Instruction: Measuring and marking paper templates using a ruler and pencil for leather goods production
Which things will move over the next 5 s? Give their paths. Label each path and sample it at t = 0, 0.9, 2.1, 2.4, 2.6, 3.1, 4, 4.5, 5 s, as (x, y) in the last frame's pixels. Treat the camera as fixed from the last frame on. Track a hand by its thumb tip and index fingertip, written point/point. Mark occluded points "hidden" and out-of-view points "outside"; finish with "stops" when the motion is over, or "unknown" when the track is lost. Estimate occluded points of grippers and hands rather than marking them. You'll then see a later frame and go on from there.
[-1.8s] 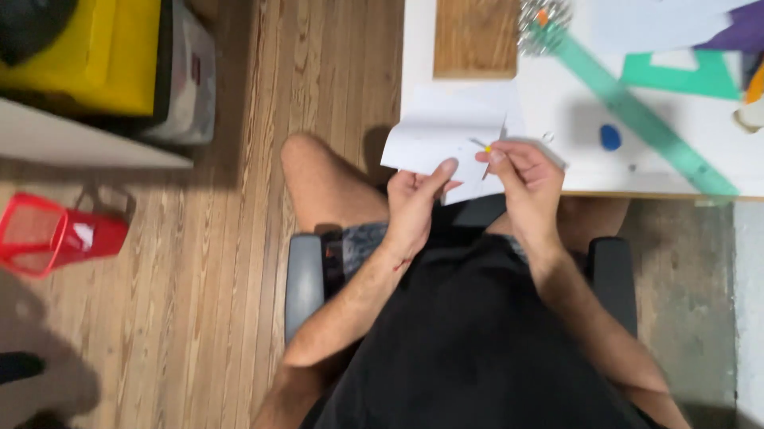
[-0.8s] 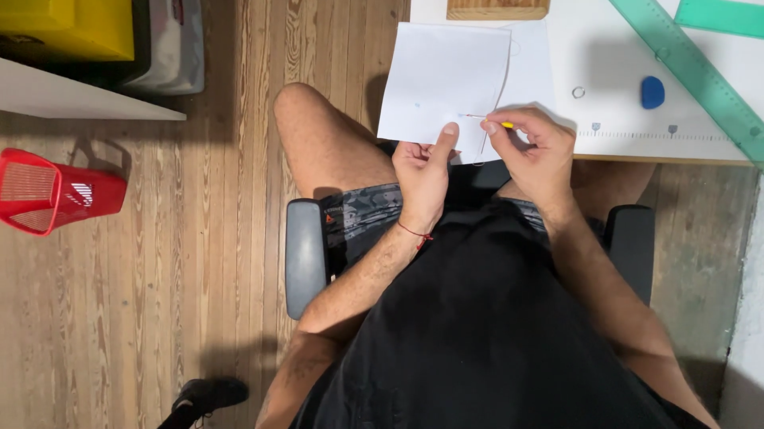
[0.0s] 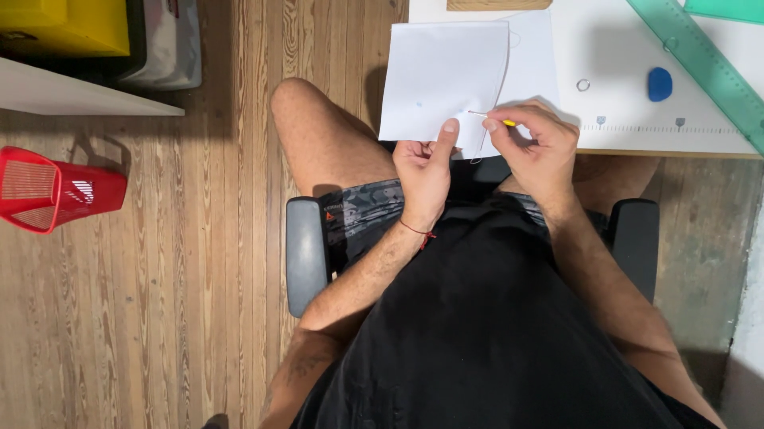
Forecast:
yellow seam ripper: (500, 119) (486, 112) (493, 112) (492, 112) (491, 112) (488, 112) (482, 122) (481, 109) (482, 110)
left hand: (454, 127)/(447, 126) (464, 125)/(448, 121) (470, 118)/(449, 111) (470, 120)/(451, 114) (470, 120)/(451, 114) (470, 119)/(453, 115) (467, 108)/(457, 100) (477, 100)/(486, 113) (477, 97)/(485, 110)

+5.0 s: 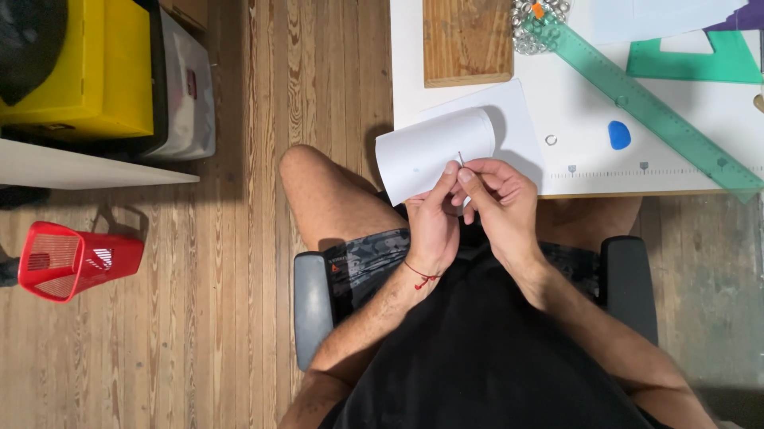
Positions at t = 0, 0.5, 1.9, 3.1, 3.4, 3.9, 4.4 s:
white folded sheet with marked holes: (432, 150) (431, 151) (420, 140) (421, 137) (420, 140) (417, 127) (402, 150)
yellow seam ripper: (463, 167) (462, 165) (465, 128) (460, 135) (459, 137) (462, 132) (571, 132)
left hand: (454, 158)/(463, 168) (453, 162)/(462, 172) (433, 162)/(429, 163) (447, 168)/(431, 164) (447, 168)/(430, 163) (445, 167)/(432, 170) (419, 169)/(406, 162)
right hand: (462, 172)/(464, 168) (462, 173)/(464, 169) (474, 116)/(461, 124) (462, 121)/(453, 130) (458, 126)/(451, 136) (461, 120)/(456, 133) (583, 146)/(573, 141)

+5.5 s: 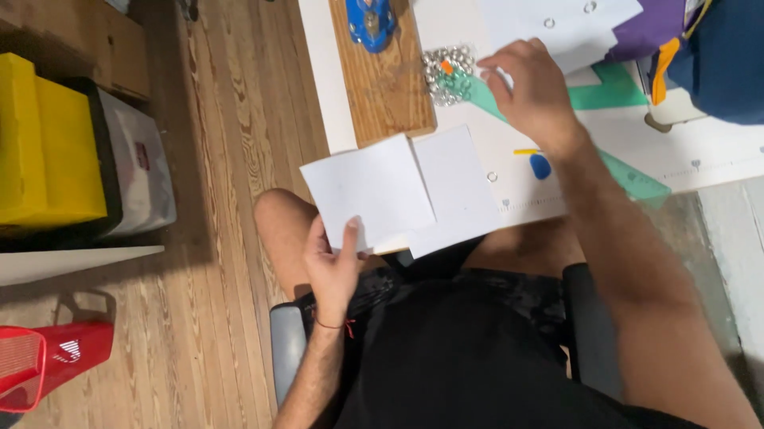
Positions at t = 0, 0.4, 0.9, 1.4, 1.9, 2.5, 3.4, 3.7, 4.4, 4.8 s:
long green ruler: (561, 138) (561, 138) (561, 138) (561, 138) (561, 138) (561, 138) (539, 126) (547, 119) (578, 111) (586, 119)
clear bag of metal eyelets: (449, 74) (449, 74) (444, 70) (452, 62) (450, 65) (446, 63) (454, 59) (455, 58) (449, 49) (441, 47)
right hand: (487, 71)/(481, 66) (461, 56)/(453, 48) (436, 72)/(430, 61) (463, 77)/(457, 77) (461, 73)/(448, 65) (447, 77)/(448, 73) (483, 75)/(475, 69) (490, 77)/(475, 67) (475, 58)/(457, 62) (463, 65)/(436, 57)

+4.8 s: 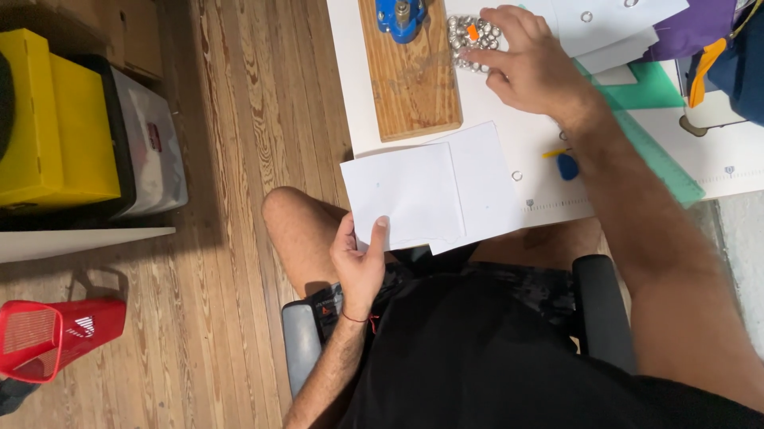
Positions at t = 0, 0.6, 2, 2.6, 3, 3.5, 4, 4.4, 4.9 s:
white folded sheet with marked holes: (402, 197) (404, 198) (438, 207) (440, 221) (439, 238) (449, 235) (455, 251) (449, 274) (457, 291)
clear bag of metal eyelets: (474, 42) (487, 46) (496, 93) (496, 93) (496, 93) (496, 93) (496, 93) (496, 93) hidden
small metal eyelet: hidden hidden hidden (451, 205) (444, 227) (442, 229) (445, 259) (447, 286) (461, 308)
left hand: (380, 219)/(374, 210) (382, 220)/(377, 212) (441, 211)/(423, 205) (425, 214)/(429, 193) (441, 248)/(436, 207) (441, 231)/(441, 221) (431, 258)/(443, 237) (449, 303)/(446, 302) (444, 333)/(458, 322)
right hand: (495, 61)/(468, 52) (491, 65)/(493, 65) (456, 193)/(454, 177) (448, 209)/(457, 208) (437, 223)/(449, 228) (455, 228)/(457, 188) (454, 242)/(452, 228) (475, 305)/(464, 280) (497, 316)/(476, 299)

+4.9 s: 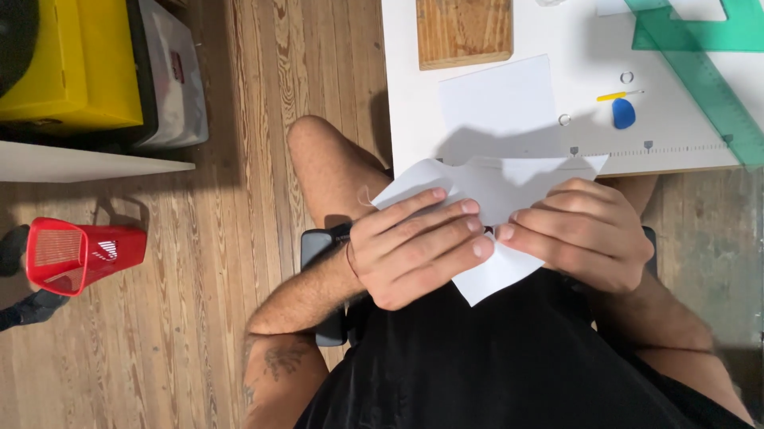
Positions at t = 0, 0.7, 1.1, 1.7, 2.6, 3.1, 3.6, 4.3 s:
white folded sheet with marked holes: (487, 212) (491, 221) (485, 223) (485, 227) (481, 219) (443, 161) (453, 167) (489, 156)
small metal eyelet: (488, 230) (485, 242) (482, 243) (487, 250) (478, 219) (437, 154) (440, 165) (443, 158)
left hand: (468, 252)/(485, 242) (474, 254)/(480, 250) (464, 261)/(474, 254) (479, 257)/(482, 262) (454, 242)/(466, 221) (438, 160)/(434, 144) (442, 169)/(438, 152) (440, 167)/(431, 147)
right hand: (527, 241)/(505, 225) (535, 265)/(500, 240) (513, 255)/(498, 248) (529, 246)/(496, 234) (516, 236)/(507, 215) (575, 125)/(511, 102) (518, 121)/(479, 92) (522, 141)/(536, 131)

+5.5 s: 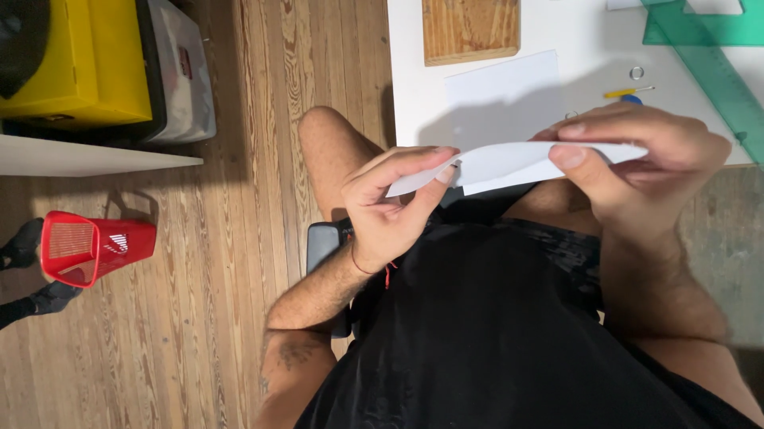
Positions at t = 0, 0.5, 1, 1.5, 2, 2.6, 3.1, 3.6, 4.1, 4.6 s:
white folded sheet with marked holes: (507, 161) (498, 158) (496, 157) (450, 174) (442, 168) (433, 181) (428, 182) (435, 182) (453, 196) outside
small metal eyelet: (456, 164) (446, 172) (466, 188) (474, 179) (487, 203) (474, 223) (465, 228) (466, 229) (476, 216) outside
left hand: (450, 171)/(446, 156) (451, 166)/(438, 153) (467, 202)/(469, 204) (455, 198)/(472, 186) (470, 225)/(480, 225) (456, 242)/(463, 244) (448, 242)/(458, 241) (457, 232)/(455, 245) (469, 225)/(469, 221) outside
right hand: (552, 135)/(564, 126) (537, 125)/(552, 114) (566, 197)/(542, 156) (497, 219)/(482, 176) (531, 239)/(500, 205) (501, 228)/(493, 215) (490, 223)/(479, 216) (488, 230)/(479, 233) (491, 229)/(487, 216) outside/(539, 16)

